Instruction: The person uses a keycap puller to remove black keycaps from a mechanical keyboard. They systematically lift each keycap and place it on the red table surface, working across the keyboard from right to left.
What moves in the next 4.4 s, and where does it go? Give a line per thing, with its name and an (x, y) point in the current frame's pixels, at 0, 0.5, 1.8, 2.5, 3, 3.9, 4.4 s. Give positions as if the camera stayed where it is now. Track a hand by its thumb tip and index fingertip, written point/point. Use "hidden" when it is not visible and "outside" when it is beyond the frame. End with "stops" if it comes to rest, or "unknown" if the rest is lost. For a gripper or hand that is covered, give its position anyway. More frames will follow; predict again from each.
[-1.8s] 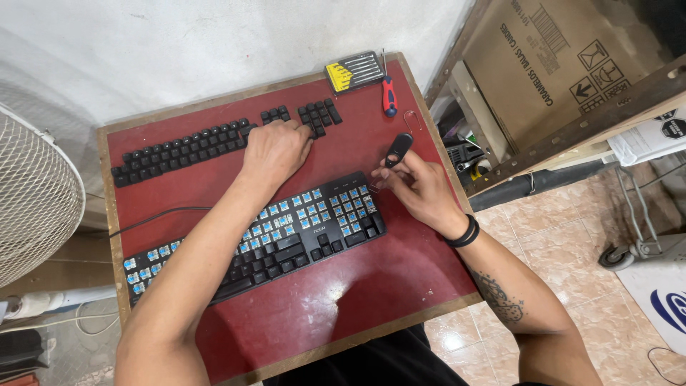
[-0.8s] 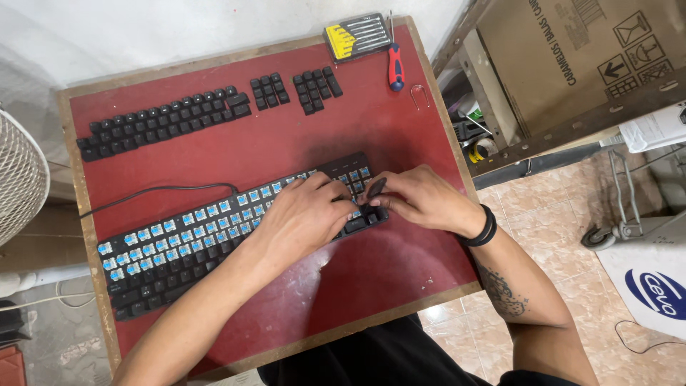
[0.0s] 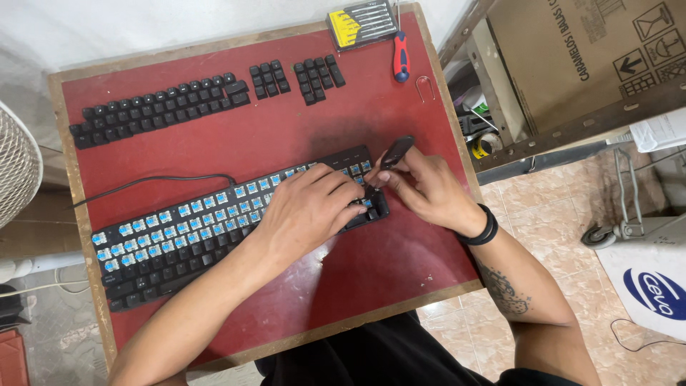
black wire keycap puller: (393, 157) (389, 155) (418, 122) (418, 121) (418, 123) (421, 147) (401, 195)
small square black keycap: (370, 192) (369, 187) (334, 124) (334, 103) (333, 87) (334, 93) (334, 93)
left hand: (362, 205)/(354, 196) (365, 197)/(359, 189) (328, 126)/(323, 125) (336, 98)/(329, 89) (333, 97)/(326, 89) (375, 211)/(380, 195) (377, 211)/(376, 193)
right hand: (381, 175)/(375, 167) (374, 174)/(376, 165) (402, 141)/(400, 130) (398, 143)/(397, 132) (403, 143)/(401, 133) (418, 174)/(416, 161) (387, 224)/(398, 204)

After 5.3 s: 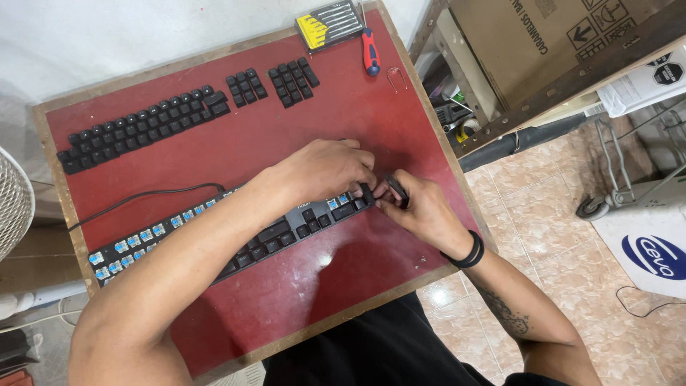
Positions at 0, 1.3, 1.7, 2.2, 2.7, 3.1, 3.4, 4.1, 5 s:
black wire keycap puller: (394, 190) (424, 164) (417, 171) (431, 168) (436, 165) (438, 163) (441, 162) stops
tall black Enter keycap: (367, 195) (389, 180) (388, 184) (396, 184) (401, 180) (403, 178) (405, 176) stops
left hand: (359, 195)/(359, 187) (383, 187)/(380, 178) (378, 186)/(369, 184) (367, 190)/(371, 181) (367, 186)/(371, 185) (371, 189)/(371, 188) (367, 188)/(362, 187) (368, 196)/(364, 191) (369, 196)/(364, 195)
right hand: (381, 209)/(393, 199) (382, 182)/(411, 187) (380, 188)/(410, 192) (386, 183)/(419, 189) (395, 178)/(424, 185) (395, 177)/(426, 183) (398, 175)/(429, 184) stops

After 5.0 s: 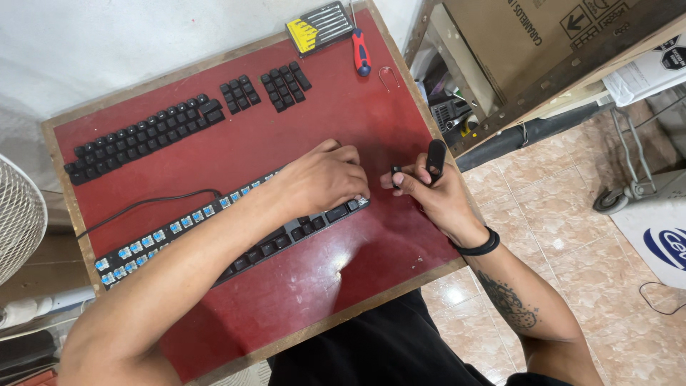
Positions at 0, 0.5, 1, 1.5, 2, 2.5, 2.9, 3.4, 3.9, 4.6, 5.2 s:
black wire keycap puller: (435, 162) (435, 162) (435, 161) (434, 161) (436, 161) (436, 161) (439, 164) (440, 161) (435, 165) (402, 179) (341, 97)
tall black Enter keycap: (397, 176) (397, 176) (397, 175) (396, 174) (397, 174) (397, 175) (399, 174) (400, 171) (394, 175) (368, 189) (331, 105)
left hand: (363, 197)/(357, 196) (360, 196)/(360, 193) (361, 197)/(358, 193) (357, 194)/(356, 195) (357, 186)/(350, 194) (360, 196)/(357, 194) (360, 179)/(366, 176) (367, 182)/(359, 160) (358, 191)/(364, 161) (361, 195)/(354, 181) (296, 206)/(293, 165)
right hand: (392, 174)/(423, 184) (392, 173)/(423, 184) (393, 173)/(423, 184) (392, 172)/(423, 183) (392, 173)/(424, 183) (393, 173)/(424, 185) (394, 173)/(426, 186) (394, 169)/(425, 184) (386, 176)/(420, 187) (359, 196)/(397, 198) (328, 116)/(349, 111)

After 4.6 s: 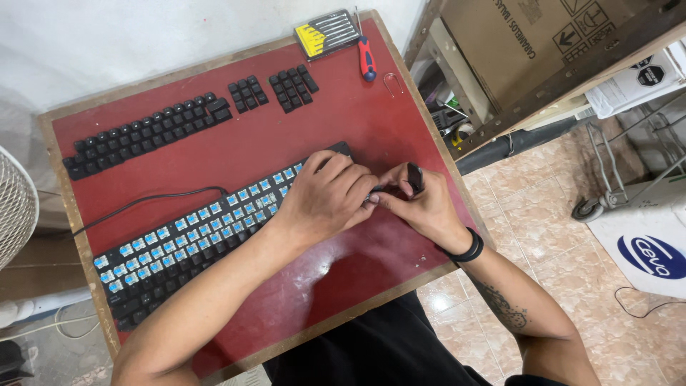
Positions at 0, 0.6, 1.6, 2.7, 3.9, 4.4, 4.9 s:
black wire keycap puller: (412, 180) (351, 101) (340, 102) (333, 94) (334, 95) (324, 58) (325, 60)
tall black Enter keycap: (377, 190) (339, 109) (328, 103) (322, 102) stops
left hand: (372, 195)/(366, 182) (305, 206)/(302, 166) (302, 209)/(302, 166) stops
right hand: (370, 196)/(407, 198) (338, 119)/(358, 115) (331, 114)/(344, 108) (324, 114)/(342, 106) (327, 114)/(339, 107) (315, 80)/(332, 78) (314, 84)/(330, 80)

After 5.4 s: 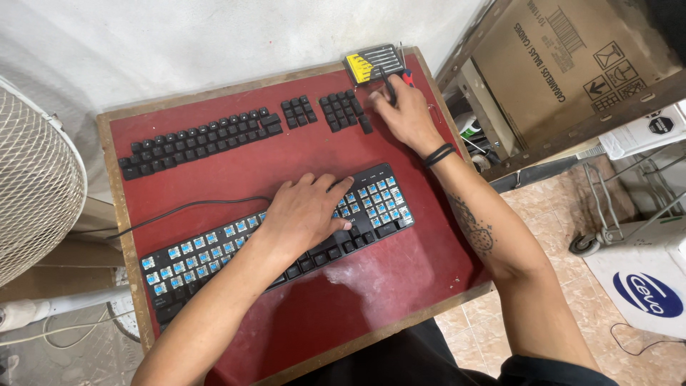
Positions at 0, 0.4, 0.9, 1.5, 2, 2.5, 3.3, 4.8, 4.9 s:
black wire keycap puller: (387, 88) (417, 128) (437, 173) (410, 204) (395, 218) (404, 209) (433, 185) (434, 175) (435, 176)
wide black zero keycap: (386, 229) (386, 229) (386, 229) (386, 229) (386, 229) (387, 226) (337, 148) (347, 136) (350, 136)
left hand: (346, 224)/(349, 182) (346, 224)/(348, 180) (373, 244)/(371, 224) (379, 238)/(368, 222) (380, 237)/(371, 225) (383, 235)/(371, 224) (335, 158)/(329, 147) (340, 150)/(335, 137) (347, 158)/(344, 146)
right hand: (371, 101)/(386, 102) (419, 131)/(402, 132) (428, 183)/(416, 183) (413, 208)/(413, 213) (395, 235)/(411, 226) (399, 229)/(418, 223) (415, 199)/(439, 203) (423, 192)/(439, 194) (425, 195)/(439, 197)

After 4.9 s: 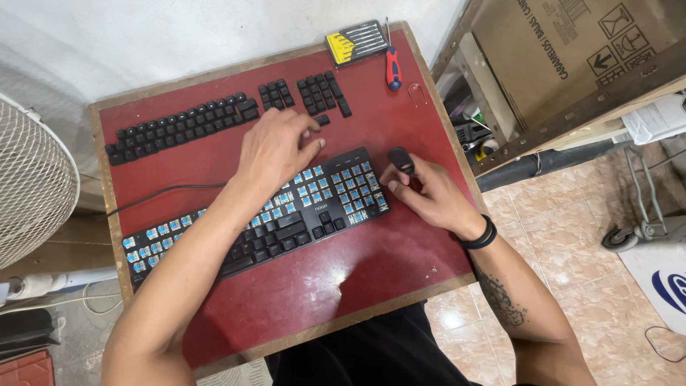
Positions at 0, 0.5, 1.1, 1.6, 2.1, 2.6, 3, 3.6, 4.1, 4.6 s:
black wire keycap puller: (401, 163) (395, 182) (377, 208) (406, 181) (390, 164) (398, 153) (401, 154) (421, 143) stops
small square black keycap: (372, 210) (372, 210) (372, 210) (374, 200) (375, 198) (380, 191) (379, 190) (354, 153) (337, 126) (337, 116)
left hand: (316, 144)/(314, 132) (353, 235)/(352, 213) (347, 233)/(347, 217) (348, 234)/(349, 216) (370, 212)/(365, 202) (378, 202)/(374, 190) (380, 201)/(370, 193) (317, 135)/(320, 136) (334, 138)/(327, 129) (333, 125)/(328, 120)
right hand: (390, 182)/(405, 184) (385, 195)/(373, 196) (376, 208)/(365, 209) (388, 191)/(378, 193) (383, 182)/(376, 173) (387, 175)/(382, 164) (387, 173)/(383, 161) (411, 159)/(407, 147) stops

